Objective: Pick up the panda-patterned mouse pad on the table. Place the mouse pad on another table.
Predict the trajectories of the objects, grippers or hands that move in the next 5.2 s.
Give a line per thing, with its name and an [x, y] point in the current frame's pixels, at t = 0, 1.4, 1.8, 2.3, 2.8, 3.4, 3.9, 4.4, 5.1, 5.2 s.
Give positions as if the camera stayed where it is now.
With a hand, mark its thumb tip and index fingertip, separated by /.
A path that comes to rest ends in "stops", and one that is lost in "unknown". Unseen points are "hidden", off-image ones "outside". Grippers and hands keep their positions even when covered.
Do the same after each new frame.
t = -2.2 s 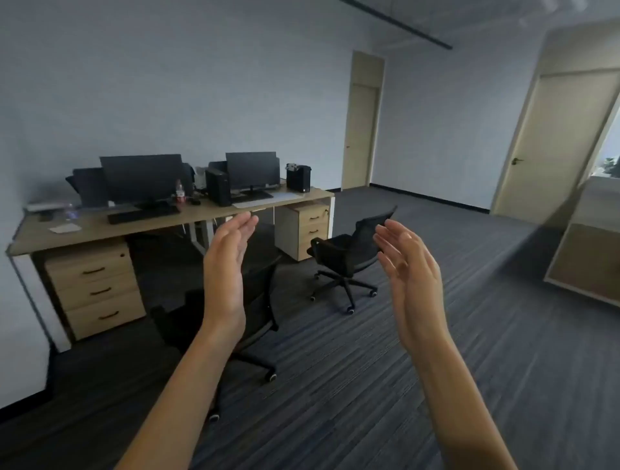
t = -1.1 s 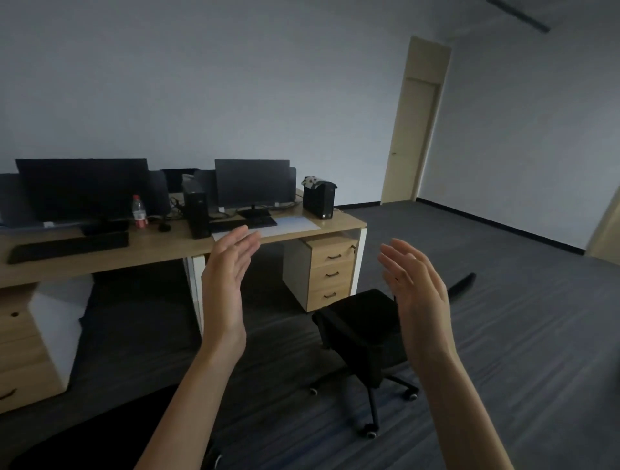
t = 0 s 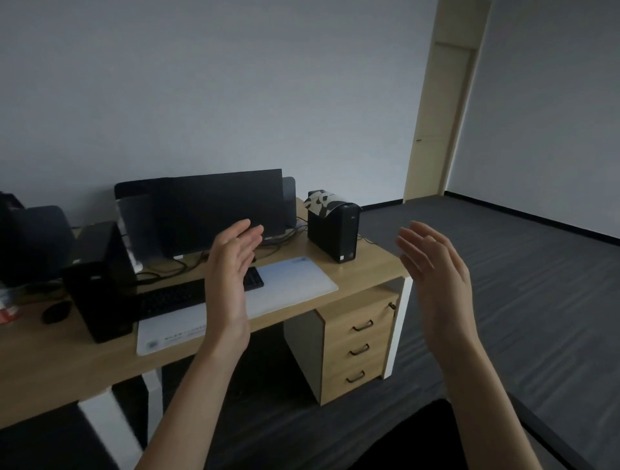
panda-patterned mouse pad: [323, 202] [323, 202] [323, 202] [331, 201] [332, 195] [316, 190] [270, 200] [184, 228] outside outside
left hand: [242, 237]/[258, 215] [310, 172]/[314, 168] [312, 185]/[310, 185] [317, 202]/[320, 198] [311, 194]/[308, 188] [297, 191]/[298, 183] [257, 203]/[261, 189] [167, 235]/[151, 224] outside outside
right hand: [421, 238]/[409, 220] [362, 165]/[358, 161] [356, 174]/[352, 172] [346, 197]/[343, 198] [350, 186]/[347, 184] [333, 178]/[328, 175] [284, 182]/[277, 176] [201, 198]/[196, 188] [15, 234]/outside outside

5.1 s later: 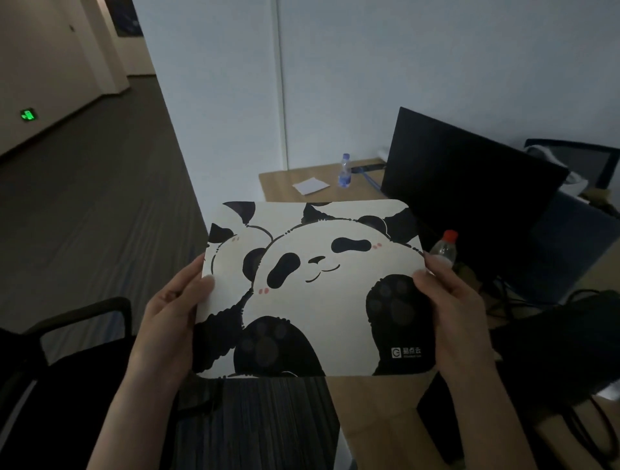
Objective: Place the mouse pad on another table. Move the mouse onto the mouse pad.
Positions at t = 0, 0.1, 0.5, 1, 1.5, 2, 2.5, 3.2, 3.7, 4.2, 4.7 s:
panda-patterned mouse pad: [314, 289] [311, 267] [326, 212] [386, 217] [392, 267] [386, 312] [387, 322] stops
left hand: [215, 278]/[219, 251] [223, 251]/[228, 229] [274, 184]/[281, 171] [347, 188]/[355, 177] [369, 234]/[380, 225] [365, 281]/[376, 274] [368, 288]/[380, 280] [378, 302]/[396, 295] [399, 303]/[410, 295] [369, 308]/[377, 294] [339, 310]/[348, 305]
right hand: [411, 274]/[410, 249] [396, 256]/[396, 234] [383, 217]/[389, 205] [438, 231]/[444, 217] [430, 295]/[442, 284] [420, 343]/[429, 328] [414, 366]/[432, 362] [403, 334]/[422, 332] [409, 316]/[429, 315] [405, 359]/[427, 364] [369, 374]/[389, 382]

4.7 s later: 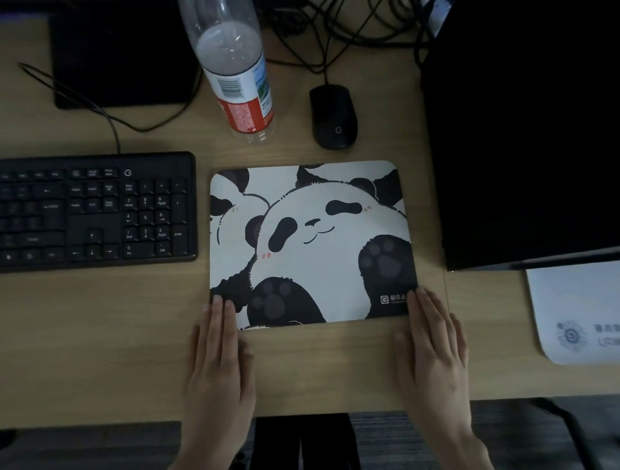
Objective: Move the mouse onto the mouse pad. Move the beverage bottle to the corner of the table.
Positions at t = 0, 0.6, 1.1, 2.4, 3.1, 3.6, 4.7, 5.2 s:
black wired mouse: [333, 116] [333, 116] [330, 121] [308, 238] [308, 238] [308, 238] hidden hidden
clear bottle with red cap: [232, 66] [232, 66] [232, 66] [232, 66] [232, 66] [227, 35] hidden hidden
left hand: [248, 335]/[231, 299] [270, 184]/[264, 165] [325, 138]/[332, 127] [283, 266]/[297, 257] [211, 80]/[177, 34] [207, 51]/[201, 11] unknown
right hand: [399, 326]/[409, 290] [353, 145]/[367, 100] [313, 88]/[324, 69] [302, 199]/[296, 181] [255, 104]/[280, 41] [229, 92]/[232, 30] unknown

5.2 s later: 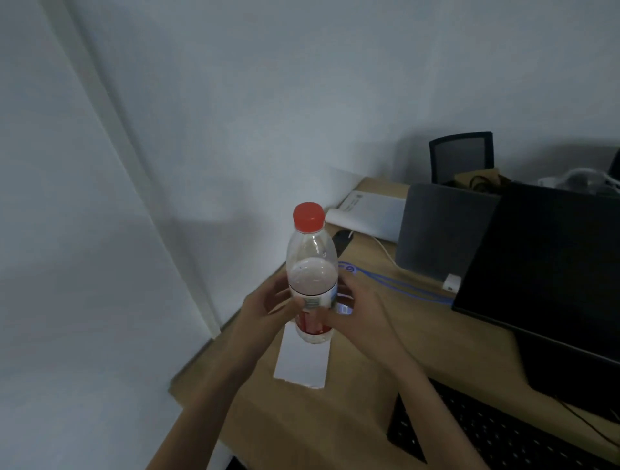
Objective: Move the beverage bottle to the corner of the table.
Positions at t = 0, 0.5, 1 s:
clear bottle with red cap: [312, 274] [300, 250] [313, 267]
left hand: [307, 297]/[307, 267] [292, 266]/[293, 246] [302, 279]/[306, 266]
right hand: [309, 311]/[315, 273] [296, 277]/[307, 256] [301, 281]/[316, 272]

